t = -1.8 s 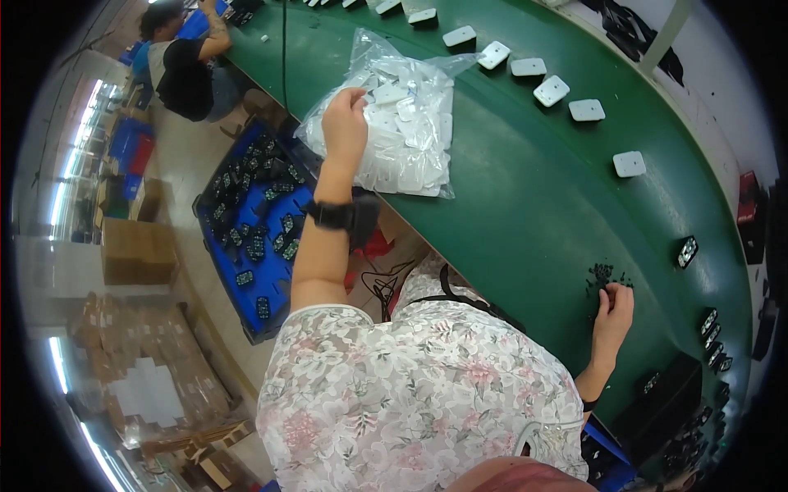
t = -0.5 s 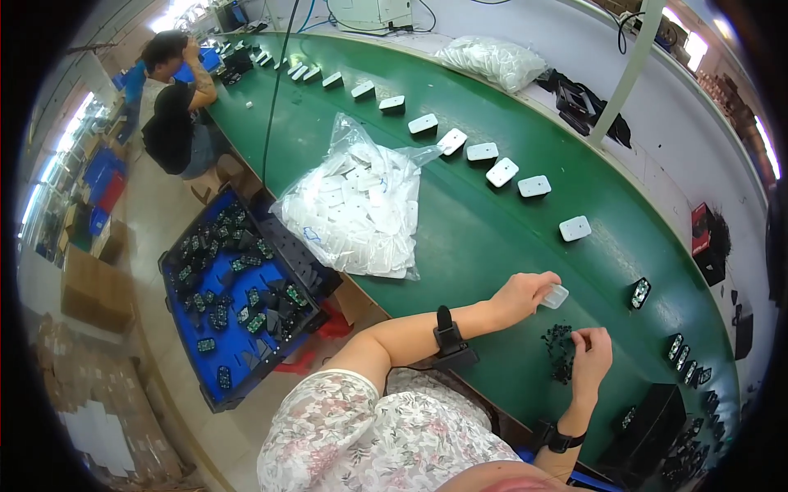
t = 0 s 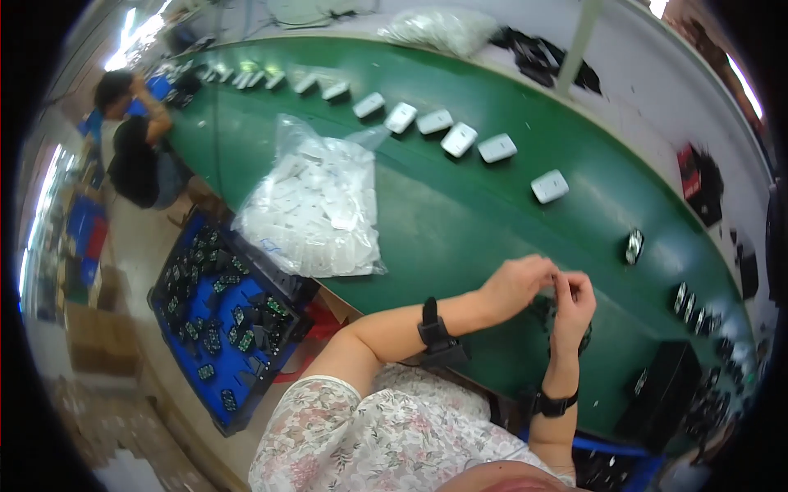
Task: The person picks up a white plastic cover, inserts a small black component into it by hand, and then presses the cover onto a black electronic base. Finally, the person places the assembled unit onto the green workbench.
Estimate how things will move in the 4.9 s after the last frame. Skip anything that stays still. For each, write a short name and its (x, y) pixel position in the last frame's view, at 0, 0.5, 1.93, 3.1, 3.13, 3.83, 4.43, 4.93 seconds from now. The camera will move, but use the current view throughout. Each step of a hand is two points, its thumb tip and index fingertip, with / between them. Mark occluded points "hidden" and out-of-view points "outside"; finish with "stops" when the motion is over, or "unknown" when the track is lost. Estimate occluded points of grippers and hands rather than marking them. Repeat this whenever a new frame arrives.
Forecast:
white plastic cover: (556, 276) (558, 268) (554, 290) (552, 300) (551, 300) (512, 254) (538, 258) (534, 258)
black electronic base: (633, 246) (633, 246) (633, 246) (633, 246) (633, 246) (618, 230) (631, 276) (632, 265)
small black pin: hidden (551, 270) hidden hidden hidden hidden (535, 257) (535, 256)
left hand: (546, 276)/(554, 269) (538, 272)/(545, 255) (540, 286)/(540, 284) (543, 295)/(540, 293) (543, 295)/(541, 293) (509, 243)/(501, 219) (516, 256)/(536, 243) (515, 254)/(535, 240)
right hand: (561, 273)/(558, 276) (557, 278)/(560, 279) (543, 292)/(554, 292) (544, 299)/(549, 289) (545, 298)/(550, 287) (607, 220)/(624, 218) (631, 287)/(649, 277) (629, 253)/(644, 259)

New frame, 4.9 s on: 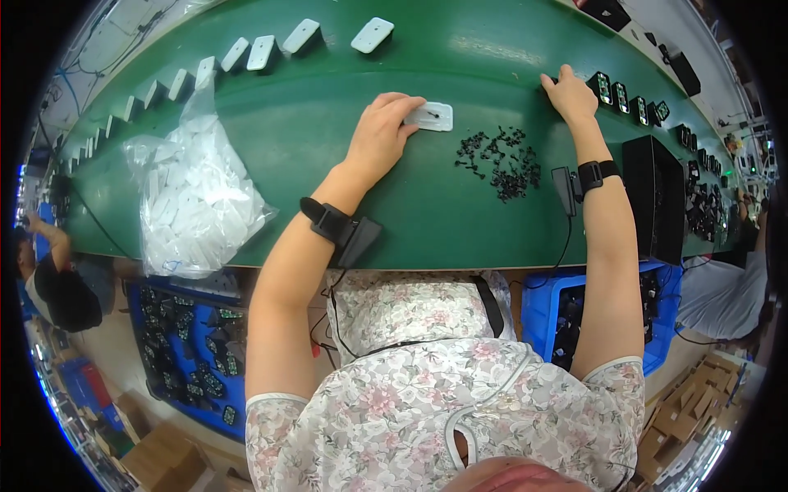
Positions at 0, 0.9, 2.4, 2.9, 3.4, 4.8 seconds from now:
white plastic cover: (430, 116) hidden (421, 24) stops
black electronic base: (552, 85) (421, 118) (420, 38) stops
left hand: (410, 124)/(422, 98) (389, 125)/(416, 98) (295, 106)/(286, 96) (176, 201)/(176, 192) (188, 179)/(186, 170) (441, 140)/(446, 132)
right hand: (542, 75)/(562, 76) (449, 121)/(431, 98) (503, 188)/(510, 146) (532, 140)/(531, 133) (543, 141)/(540, 132) (465, 136)/(466, 133)

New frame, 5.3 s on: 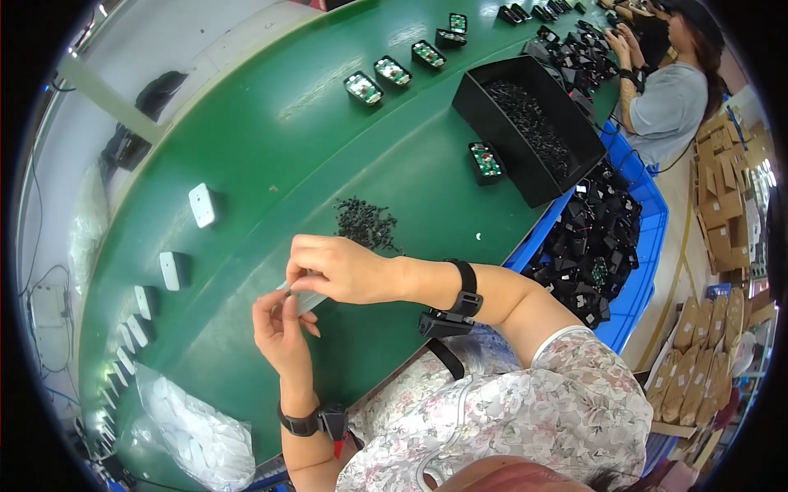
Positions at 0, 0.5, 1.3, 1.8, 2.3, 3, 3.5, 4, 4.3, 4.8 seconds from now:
white plastic cover: (304, 298) (304, 298) (288, 270) (277, 282) (287, 283) (291, 278) (269, 287) (273, 266) (272, 273) (259, 229)
black electronic base: (362, 89) (362, 89) (362, 89) (362, 89) (362, 89) (362, 89) (344, 89) (393, 124) (286, 235) (283, 261)
small black pin: hidden hidden (298, 277) hidden hidden (290, 278) (270, 282) (278, 256) hidden hidden
left hand: (289, 297)/(285, 290) (290, 295)/(277, 283) (295, 283)/(298, 273) (290, 297)/(287, 293) (282, 297)/(281, 293) (269, 288)/(269, 278) (282, 280)/(235, 274) (279, 280)/(262, 255) (267, 277)/(251, 251) (266, 283)/(265, 260)
right hand: (298, 286)/(300, 280) (294, 287)/(296, 279) (311, 270)/(312, 264) (291, 286)/(296, 278) (289, 272)/(296, 249) (305, 275)/(308, 262) (332, 103)/(344, 73) (392, 129)/(382, 104) (305, 230)/(275, 216) (298, 249)/(268, 247)

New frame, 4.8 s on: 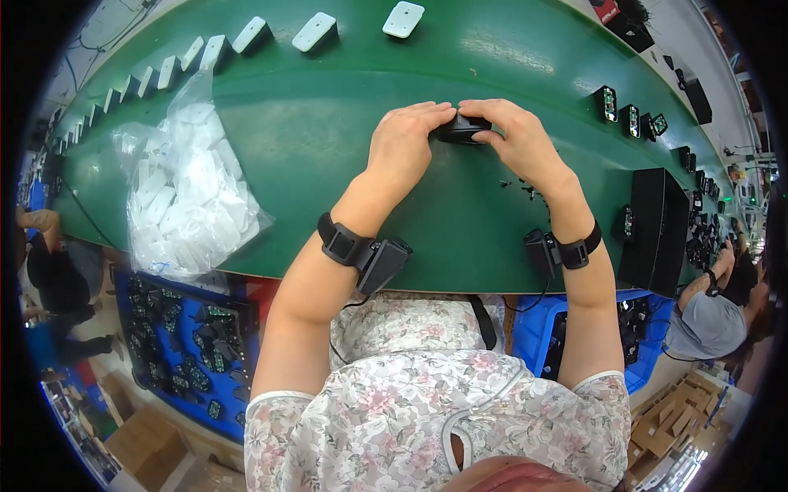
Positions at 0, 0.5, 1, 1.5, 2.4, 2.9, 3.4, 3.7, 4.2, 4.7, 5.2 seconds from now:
white plastic cover: (468, 89) (473, 62) (476, 43) (457, 35) stops
white plastic cover: hidden hidden hidden hidden hidden (468, 110) (477, 144) (478, 165) (479, 149) (475, 138) (468, 143)
black electronic base: (462, 128) (463, 117) (472, 62) (453, 52) stops
left hand: (425, 126)/(447, 112) (446, 135)/(443, 102) (463, 68)/(452, 54) (385, 50)/(363, 36) (150, 180)/(148, 177) (441, 116)/(447, 104) (467, 158)/(480, 142) (472, 158)/(476, 150) (466, 149)/(471, 133) (463, 154)/(462, 149) (448, 151)/(450, 148)
right hand: (482, 134)/(466, 107) (468, 119)/(456, 101) (555, 130)/(547, 118) (495, 190)/(494, 176) (515, 186)/(514, 180) (530, 119)/(519, 115) (500, 147)/(496, 126) (494, 158)/(493, 145) (498, 153)/(505, 150) (481, 152)/(486, 152) (482, 146)/(499, 140)

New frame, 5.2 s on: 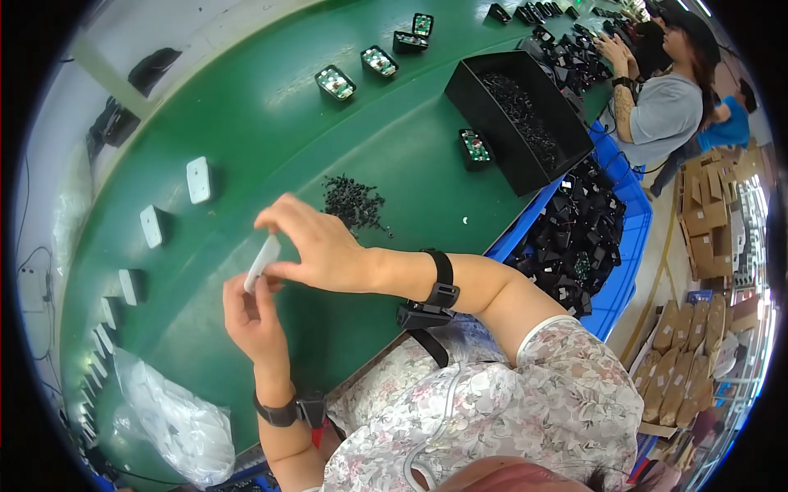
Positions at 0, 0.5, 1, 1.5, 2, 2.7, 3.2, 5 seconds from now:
white plastic cover: (262, 263) (264, 258) (241, 276) (257, 265) (249, 283) hidden hidden (205, 180)
black electronic base: (335, 84) (335, 84) (330, 79) (367, 118) (259, 242) (263, 259) (264, 257) (216, 196)
left hand: (260, 280)/(261, 274) (248, 269)/(247, 256) (237, 264)/(220, 254) (269, 266)/(246, 235) (242, 265)/(237, 234) (248, 277)/(254, 243) (261, 281)/(252, 248) (167, 417)/(167, 414)
right hand: (268, 259)/(275, 238) (274, 264)/(278, 245) (317, 87)/(333, 60) (374, 123)/(374, 99) (287, 231)/(261, 212) (286, 251)/(264, 233) (285, 248)/(261, 233) (323, 148)/(317, 150)

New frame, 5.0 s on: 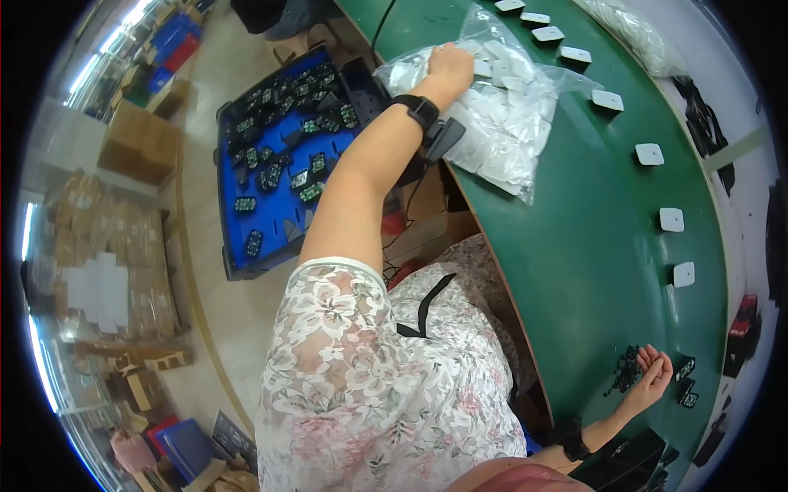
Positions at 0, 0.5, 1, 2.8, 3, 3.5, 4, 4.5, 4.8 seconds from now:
white plastic cover: hidden (669, 236) hidden (642, 318) (643, 323) (637, 325) (634, 323) (619, 281) (631, 293)
black electronic base: (685, 368) (685, 368) (685, 368) (685, 368) (685, 368) (685, 368) (685, 368) (685, 354) (657, 385)
small black pin: hidden (665, 331) hidden (633, 317) (635, 324) (635, 323) (634, 319) (622, 278) (632, 294)
left hand: (463, 69)/(461, 68) (650, 228)/(647, 223) (642, 333)/(641, 322) (629, 321)/(638, 316) (632, 321)/(639, 319) (634, 317)/(633, 315) (635, 303)/(635, 303) (617, 286)/(633, 253) (616, 284)/(644, 281)
right hand: (661, 358)/(659, 349) (665, 339)/(666, 332) (651, 339)/(647, 334) (635, 324)/(636, 330) (642, 325)/(644, 331) (633, 330)/(644, 330) (634, 330)/(635, 331) (681, 344)/(692, 353) (656, 385)/(670, 385)

